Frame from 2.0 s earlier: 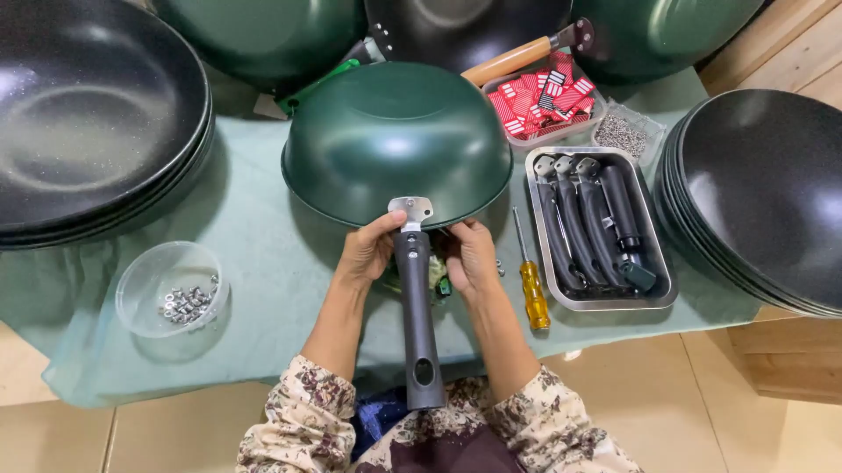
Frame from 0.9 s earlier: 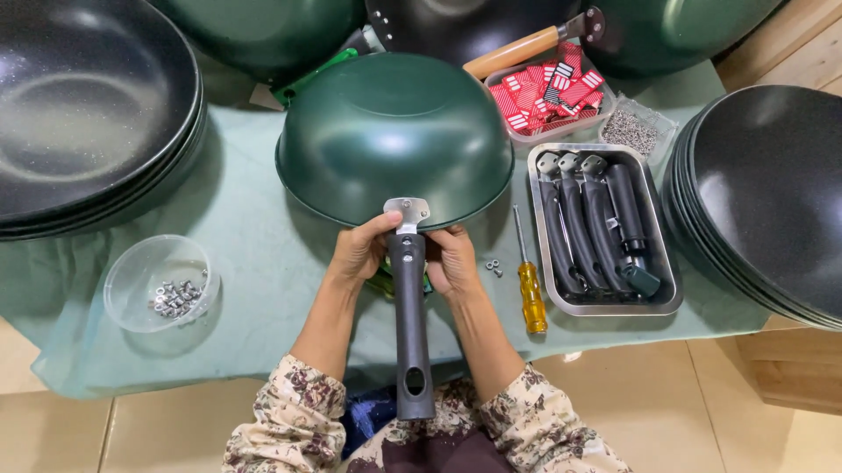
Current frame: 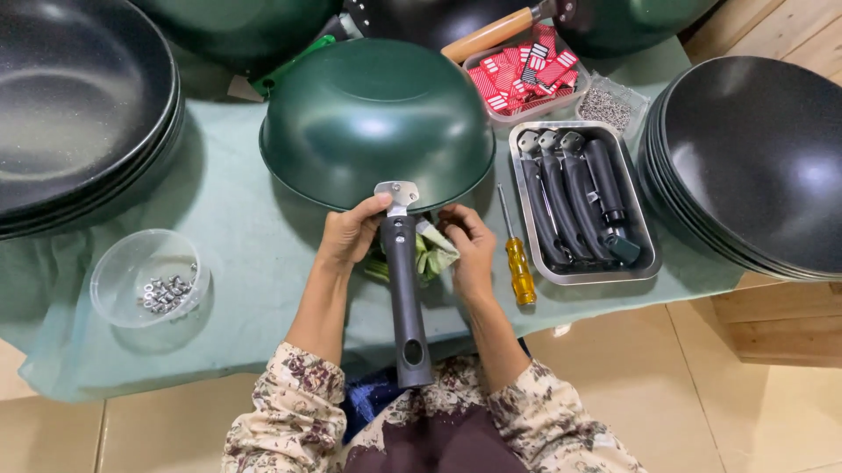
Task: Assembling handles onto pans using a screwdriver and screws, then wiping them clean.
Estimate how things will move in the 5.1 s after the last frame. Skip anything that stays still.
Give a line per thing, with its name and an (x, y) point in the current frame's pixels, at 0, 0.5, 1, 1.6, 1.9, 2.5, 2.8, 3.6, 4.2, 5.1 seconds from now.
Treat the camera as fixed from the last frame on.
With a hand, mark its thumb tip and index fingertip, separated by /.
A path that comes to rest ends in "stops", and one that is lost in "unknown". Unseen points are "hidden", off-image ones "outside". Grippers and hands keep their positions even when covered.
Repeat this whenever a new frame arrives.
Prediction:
green patterned cloth: (426, 252) (418, 265) (418, 265) (418, 265) (418, 265) (418, 265) (418, 265) (418, 265) (418, 265) (445, 226)
left hand: (386, 207)/(379, 182) (373, 205)/(375, 183) (374, 205)/(374, 183) (375, 203)/(377, 188) (376, 202)/(376, 185) (377, 204)/(374, 182) (376, 203)/(372, 184) (376, 202)/(373, 182) (377, 203)/(372, 181) (369, 198)/(370, 194)
right hand: (446, 228)/(442, 211) (489, 248)/(484, 248) (465, 213)/(463, 205) (396, 199)/(394, 193) (390, 200)/(399, 191) (386, 204)/(399, 187) (405, 206)/(412, 210) (436, 204)/(408, 225) (397, 194)/(396, 195) (458, 246)/(458, 240)

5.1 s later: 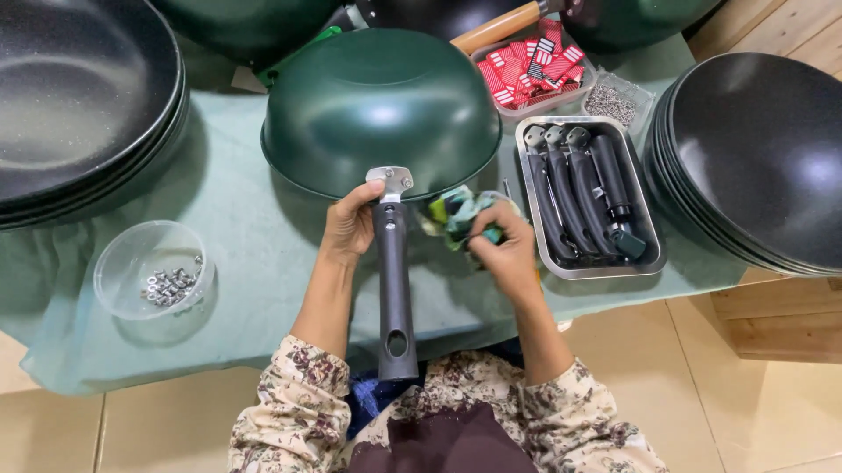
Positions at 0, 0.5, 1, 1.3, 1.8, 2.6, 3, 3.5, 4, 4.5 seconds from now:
green patterned cloth: (460, 217) (511, 168) (504, 167) stops
left hand: (381, 189)/(382, 185) (379, 190)/(382, 186) (379, 192)/(382, 183) (379, 196)/(381, 185) (373, 197)/(373, 171) (385, 186)/(376, 168) (381, 187)/(375, 173) (381, 186)/(374, 170) (379, 188)/(372, 164) (383, 187)/(375, 158)
right hand: (472, 238)/(473, 232) (523, 188)/(514, 170) (494, 235)/(503, 230) (490, 249)/(499, 246) (416, 198)/(416, 203) (389, 172)/(381, 167) (409, 192)/(403, 181) (400, 193)/(394, 175) (470, 226)/(460, 216) (489, 247)/(483, 236)

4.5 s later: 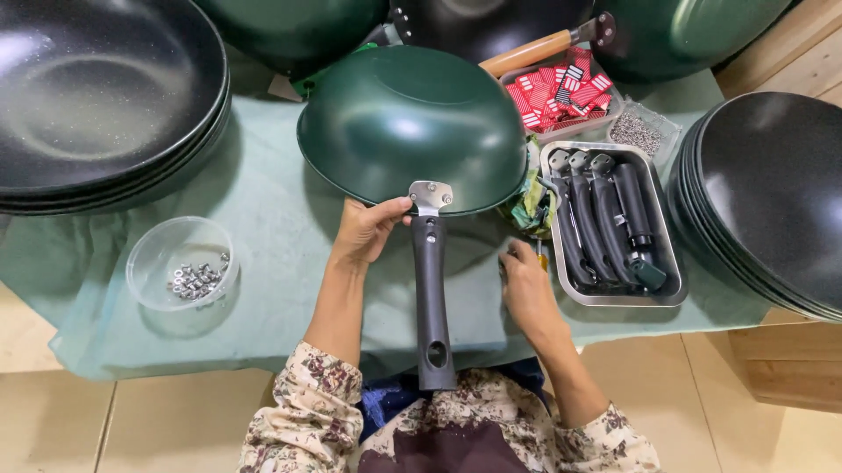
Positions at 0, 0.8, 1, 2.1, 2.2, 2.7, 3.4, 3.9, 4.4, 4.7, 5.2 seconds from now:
green wok with black interior and long handle: (413, 131) (408, 133) (406, 134) (408, 132) (408, 132) (408, 130) (408, 131) (407, 134) (407, 135) (407, 138) (411, 151)
small steel nut: (504, 260) (404, 210) (399, 212) (407, 209) (408, 205) (408, 204) (410, 205) (404, 208) (404, 209) (410, 213) hidden
left hand: (406, 206)/(400, 176) (402, 207)/(395, 179) (402, 206)/(396, 180) (404, 209)/(399, 181) (405, 208)/(398, 178) (404, 207)/(396, 174) (403, 208)/(397, 178) (404, 209)/(397, 182) (404, 209)/(397, 179) (400, 209)/(394, 179) (384, 229)/(377, 213)
right hand: (505, 271)/(500, 260) (406, 197)/(408, 197) (401, 194)/(405, 198) (400, 211)/(417, 198) (406, 208)/(417, 196) (451, 195)/(408, 197) (447, 196)/(416, 205) (405, 201)/(421, 199) (403, 201)/(420, 204) (427, 200)/(424, 200) (474, 223)/(477, 237)

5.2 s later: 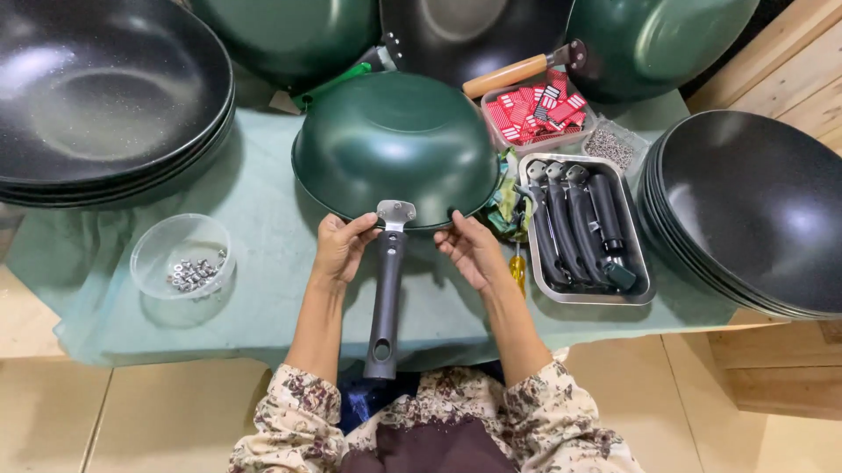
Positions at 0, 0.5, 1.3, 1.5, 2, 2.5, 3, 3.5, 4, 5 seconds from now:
green wok with black interior and long handle: (396, 150) (402, 161) (428, 146) (440, 147) (397, 140) (392, 165) (387, 168) (388, 165) (387, 168) (391, 173)
yellow-handled screwdriver: (517, 268) (517, 268) (517, 268) (517, 268) (517, 268) (517, 268) (517, 268) (517, 268) (513, 264) (534, 235)
left hand: (371, 223)/(365, 209) (345, 249)/(286, 193) (306, 198)/(294, 155) (305, 202)/(302, 157) (315, 218)/(307, 196) (332, 235)/(321, 215) (329, 238)/(319, 225) (231, 237)/(257, 234) (164, 246)/(218, 243) (281, 197)/(274, 182)
right hand: (453, 215)/(455, 228) (451, 223)/(447, 235) (471, 203)/(495, 181) (471, 203)/(510, 180) (503, 213)/(523, 177) (505, 184)/(510, 162) (496, 164)/(499, 144) (499, 166)/(503, 143) (494, 294)/(500, 274) (603, 255)/(583, 232)

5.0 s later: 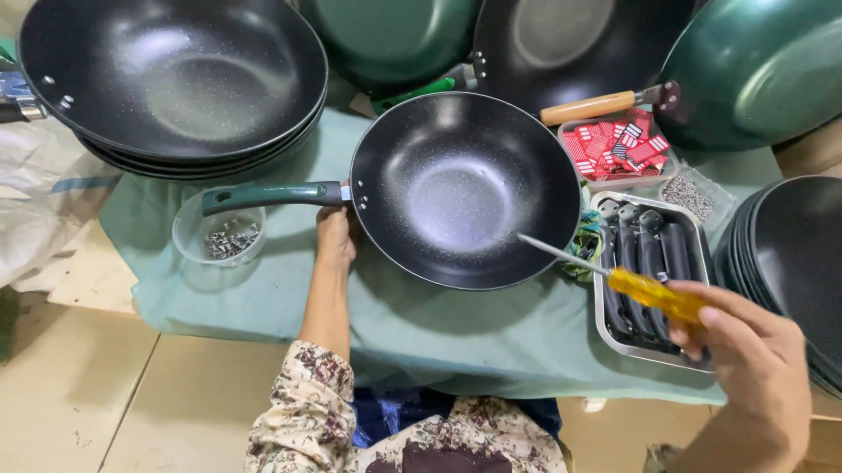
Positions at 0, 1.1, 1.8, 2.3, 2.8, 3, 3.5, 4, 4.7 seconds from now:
yellow-handled screwdriver: (624, 281) (426, 147) (425, 145) (425, 145) (428, 152) (428, 153) (434, 161) stops
right hand: (701, 316)/(677, 287) (483, 154)/(470, 151) (483, 154)/(472, 151) (482, 152)/(471, 150) (477, 177)/(464, 160) (476, 176)/(469, 155) (480, 172)/(475, 167) (482, 168)/(478, 171) (486, 177)/(483, 159)

